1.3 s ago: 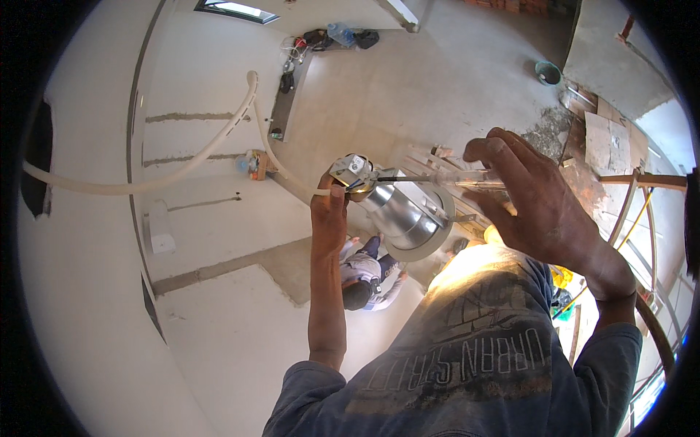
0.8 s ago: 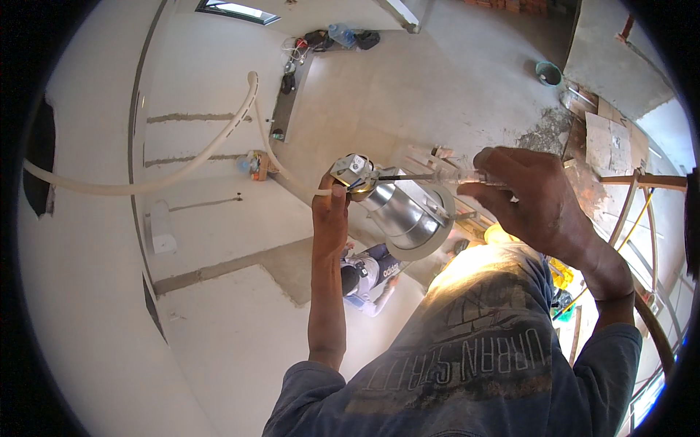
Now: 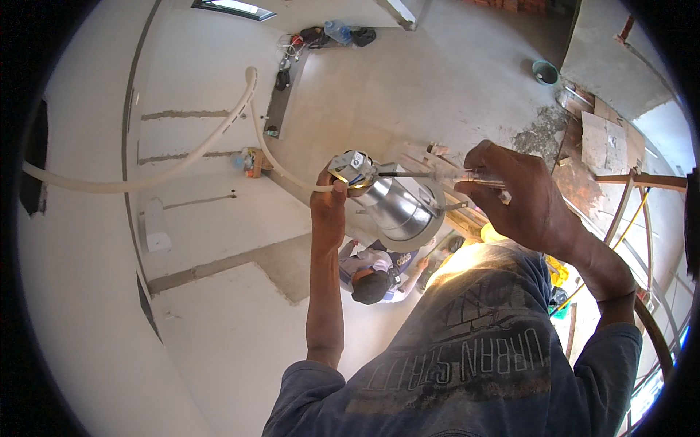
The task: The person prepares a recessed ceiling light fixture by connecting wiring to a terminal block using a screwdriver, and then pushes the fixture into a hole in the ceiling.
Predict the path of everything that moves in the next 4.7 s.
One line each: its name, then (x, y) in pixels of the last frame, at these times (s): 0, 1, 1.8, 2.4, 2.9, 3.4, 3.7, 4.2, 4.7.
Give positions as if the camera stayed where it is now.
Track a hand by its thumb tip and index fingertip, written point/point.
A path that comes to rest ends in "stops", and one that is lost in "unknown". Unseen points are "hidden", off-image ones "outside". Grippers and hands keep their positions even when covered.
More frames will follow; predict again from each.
silver recessed light fixture: (389, 203) (399, 202) (411, 215) (404, 217) (398, 221) (397, 219) (392, 218) stops
clear-handled screwdriver: (441, 175) (431, 152) (447, 140) (459, 173) (464, 195) (453, 195) (435, 193) (417, 185) (434, 183)
white flexible wiring conduit: (226, 126) (242, 100) (238, 95) (245, 77) (241, 76) (240, 76) (238, 81) stops
left hand: (341, 181)/(348, 162) (341, 178)/(359, 153) (381, 208)/(398, 185) (396, 199)/(386, 175) (391, 201)/(381, 178) (393, 200)/(376, 178) (389, 198)/(375, 179) (387, 198)/(368, 184) (388, 197)/(367, 185)
right hand: (472, 190)/(476, 175) (430, 201)/(437, 196) (424, 207)/(456, 201) (493, 199)/(496, 158) (500, 219)/(487, 203) (490, 217)/(476, 196) (467, 227)/(455, 210) (468, 206)/(448, 190) (465, 201)/(457, 176)

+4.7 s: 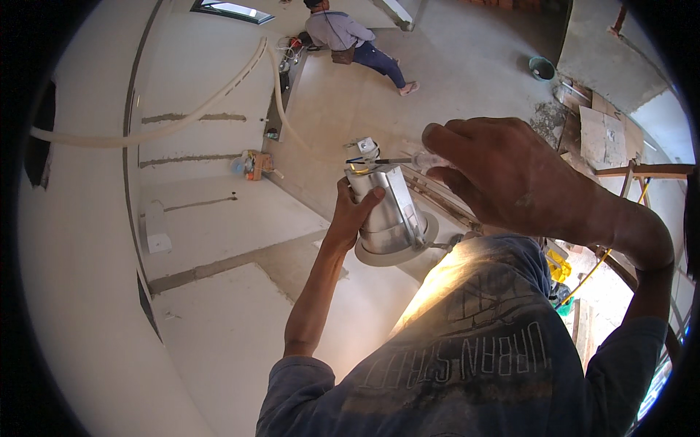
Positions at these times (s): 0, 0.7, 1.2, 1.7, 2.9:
silver recessed light fixture: (383, 206) (374, 205) (372, 203) (376, 199) (370, 164)
clear-handled screwdriver: (419, 162) (428, 169) (429, 174) (439, 175) hidden
white flexible wiring conduit: (234, 82) (231, 87) (231, 86) (234, 85) (238, 121)
left hand: (381, 187)/(361, 177) (377, 187)/(350, 177) (376, 191)/(344, 174) (376, 185)/(349, 171) (373, 162)/(339, 148)
right hand: (452, 179)/(441, 153) (468, 190)/(451, 173) (469, 199)/(447, 182) (458, 195)/(457, 175) (523, 221)/(517, 214)

